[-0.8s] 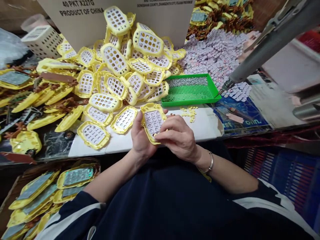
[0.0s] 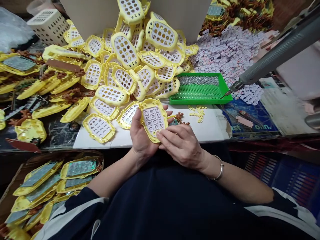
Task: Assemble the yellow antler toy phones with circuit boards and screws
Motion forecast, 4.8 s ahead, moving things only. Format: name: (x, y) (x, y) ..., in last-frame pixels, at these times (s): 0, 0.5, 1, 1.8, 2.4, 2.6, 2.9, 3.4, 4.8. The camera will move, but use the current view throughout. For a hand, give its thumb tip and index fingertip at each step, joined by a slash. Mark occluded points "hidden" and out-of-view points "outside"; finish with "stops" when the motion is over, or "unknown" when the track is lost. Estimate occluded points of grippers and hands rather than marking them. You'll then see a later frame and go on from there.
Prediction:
yellow phone front shell with white keypad: (154, 119) (140, 120) (159, 129) (163, 129) (162, 132) (162, 132) (163, 132) (164, 134) (180, 136)
yellow antler phone back shell with circuit board: (175, 121) (175, 121) (181, 122) (187, 121) (168, 126) (167, 125) (168, 126) (166, 129) (186, 132)
left hand: (139, 108)/(161, 106) (124, 106)/(141, 99) (150, 113)/(165, 114) (155, 116)/(166, 114) (162, 123)/(168, 113) (162, 123)/(169, 112) (160, 123)/(167, 110) (169, 126)/(168, 118) (184, 142)/(184, 133)
right hand: (160, 142)/(156, 137) (179, 141)/(175, 143) (185, 132)/(177, 123) (184, 139)/(182, 117) (168, 147)/(170, 117) (167, 149)/(169, 118) (167, 148)/(169, 119) (169, 145)/(167, 127) (192, 140)/(194, 115)

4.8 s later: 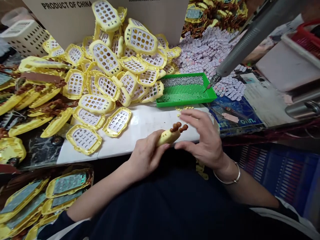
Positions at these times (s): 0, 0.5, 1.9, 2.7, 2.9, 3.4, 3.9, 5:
yellow phone front shell with white keypad: (165, 139) (167, 138) (158, 141) (155, 136) (156, 137) (152, 133) (151, 151) hidden
yellow antler phone back shell with circuit board: (167, 136) (169, 135) (159, 139) (155, 134) (156, 135) (153, 131) (152, 150) (180, 125)
gray electric screwdriver: (253, 37) (253, 37) (253, 37) (253, 37) (253, 37) (253, 37) (253, 37) (269, 31)
left hand: (169, 146)/(169, 136) (168, 143)/(170, 133) (155, 143)/(158, 137) (149, 133)/(153, 127) (151, 141)/(154, 133) (149, 136)/(151, 133) (156, 136)/(165, 133) (187, 112)/(179, 113)
right hand: (174, 143)/(175, 118) (170, 139)/(169, 134) (160, 143)/(159, 135) (162, 137)/(158, 128) (159, 141)/(157, 129) (158, 135)/(155, 123) unknown

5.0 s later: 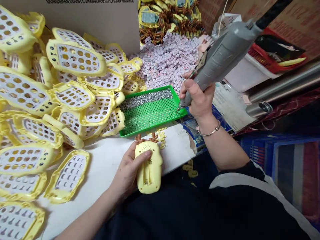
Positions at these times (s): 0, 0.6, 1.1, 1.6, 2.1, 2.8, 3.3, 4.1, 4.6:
gray electric screwdriver: (220, 59) (236, 55) hidden hidden (235, 58) (225, 68) hidden hidden hidden
left hand: (154, 150)/(148, 143) (153, 152)/(148, 143) (153, 154)/(147, 143) (153, 154)/(149, 144) (154, 155)/(147, 143) (153, 155)/(147, 144) stops
right hand: (186, 79)/(184, 79) (193, 73)/(190, 73) unknown

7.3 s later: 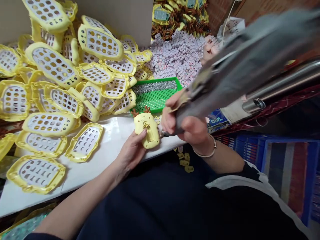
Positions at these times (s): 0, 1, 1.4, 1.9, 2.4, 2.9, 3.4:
yellow phone front shell with white keypad: hidden hidden hidden hidden hidden (134, 155) (133, 163)
yellow antler phone back shell with circuit board: (147, 130) (148, 128) (147, 128) (144, 129) (142, 129) (134, 151) (134, 160)
gray electric screwdriver: hidden (230, 49) (227, 83) (199, 114) (196, 92) (224, 75) (224, 75)
left hand: (150, 128)/(152, 122) (151, 127)/(152, 122) (149, 128)/(151, 120) (148, 129)/(150, 121) (152, 133)/(150, 126) (138, 161)/(136, 149) (133, 171)/(134, 156)

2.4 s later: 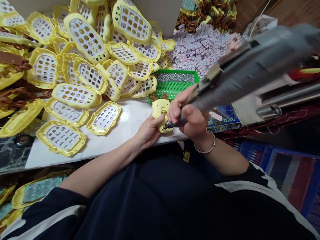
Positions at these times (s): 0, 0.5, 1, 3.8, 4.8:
yellow phone front shell with white keypad: hidden (152, 135) (151, 142) hidden hidden
yellow antler phone back shell with circuit board: (162, 114) (153, 132) (152, 140) hidden hidden
gray electric screwdriver: (240, 73) (279, 56) stops
left hand: (171, 119)/(169, 112) (155, 141)/(154, 131) (151, 149)/(153, 136) unknown

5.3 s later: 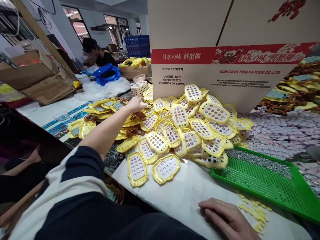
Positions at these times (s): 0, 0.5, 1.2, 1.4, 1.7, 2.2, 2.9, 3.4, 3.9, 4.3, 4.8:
yellow antler phone back shell: hidden hidden (142, 104) (142, 105) (135, 98) (151, 101) (218, 216) (225, 215) (203, 212) (194, 209) (192, 198)
brown circuit board: hidden hidden hidden hidden hidden (152, 127) (184, 179) (203, 209) (171, 202) (167, 196) (170, 187)
left hand: (147, 108)/(145, 102) (140, 98)/(139, 101) (144, 110)/(141, 103) (142, 112)/(141, 103) (134, 98)/(134, 93) (153, 98)/(144, 86) (239, 211)/(233, 197) (231, 239)/(207, 177) (179, 221)/(181, 180) (174, 216)/(175, 175) (179, 199)/(176, 173)

